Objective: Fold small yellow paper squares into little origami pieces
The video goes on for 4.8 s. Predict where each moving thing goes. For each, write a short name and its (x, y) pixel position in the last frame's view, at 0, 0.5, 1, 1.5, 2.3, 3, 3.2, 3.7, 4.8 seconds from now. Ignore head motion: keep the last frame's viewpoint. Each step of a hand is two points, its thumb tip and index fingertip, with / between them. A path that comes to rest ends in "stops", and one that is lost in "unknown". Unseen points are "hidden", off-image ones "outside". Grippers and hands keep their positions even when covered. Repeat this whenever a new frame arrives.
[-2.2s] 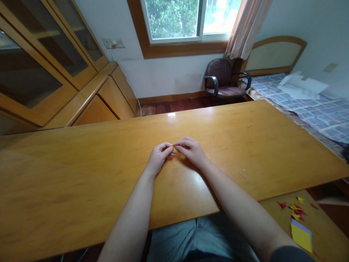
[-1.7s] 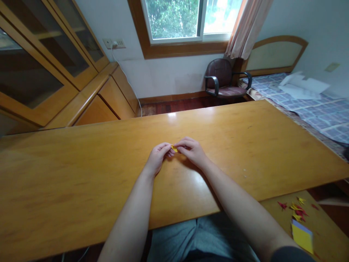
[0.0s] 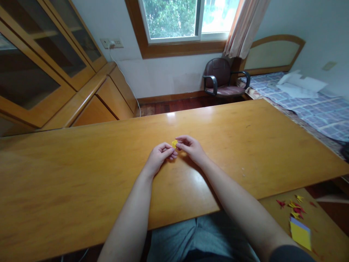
left hand: (175, 149)/(174, 151) (177, 150)/(175, 153) (172, 145)/(174, 153) stops
right hand: (177, 146)/(176, 140) (175, 147)/(176, 141) (174, 150)/(174, 143) (175, 149)/(174, 141) (174, 151)/(173, 147) (174, 149)/(176, 148) stops

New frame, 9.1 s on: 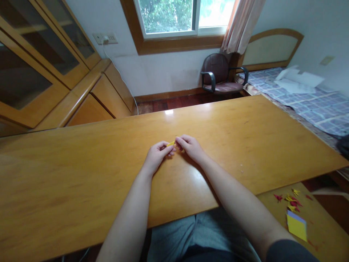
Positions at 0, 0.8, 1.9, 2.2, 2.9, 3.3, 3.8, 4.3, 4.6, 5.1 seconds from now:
left hand: (175, 147)/(173, 149) (176, 148)/(174, 150) (169, 142)/(169, 145) (170, 144)/(169, 143) (170, 143)/(167, 140) (170, 143)/(168, 146) (169, 143)/(168, 145) (174, 146)/(173, 150) stops
right hand: (176, 138)/(177, 146) (174, 143)/(175, 146) (174, 144)/(176, 147) (173, 144)/(175, 146) (173, 144)/(175, 147) (172, 146)/(173, 149) (172, 146)/(173, 148) (176, 141)/(178, 144) (173, 144)/(175, 145) (174, 143)/(175, 145)

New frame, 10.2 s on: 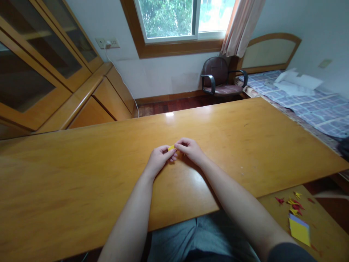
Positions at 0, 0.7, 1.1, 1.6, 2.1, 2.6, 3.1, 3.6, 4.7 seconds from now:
left hand: (177, 150)/(176, 155) (176, 149)/(174, 154) (175, 148)/(172, 152) (171, 145)/(169, 148) (170, 145)/(170, 149) (168, 144)/(170, 148) (171, 146)/(171, 148) (173, 147)/(171, 150) (174, 148)/(170, 152)

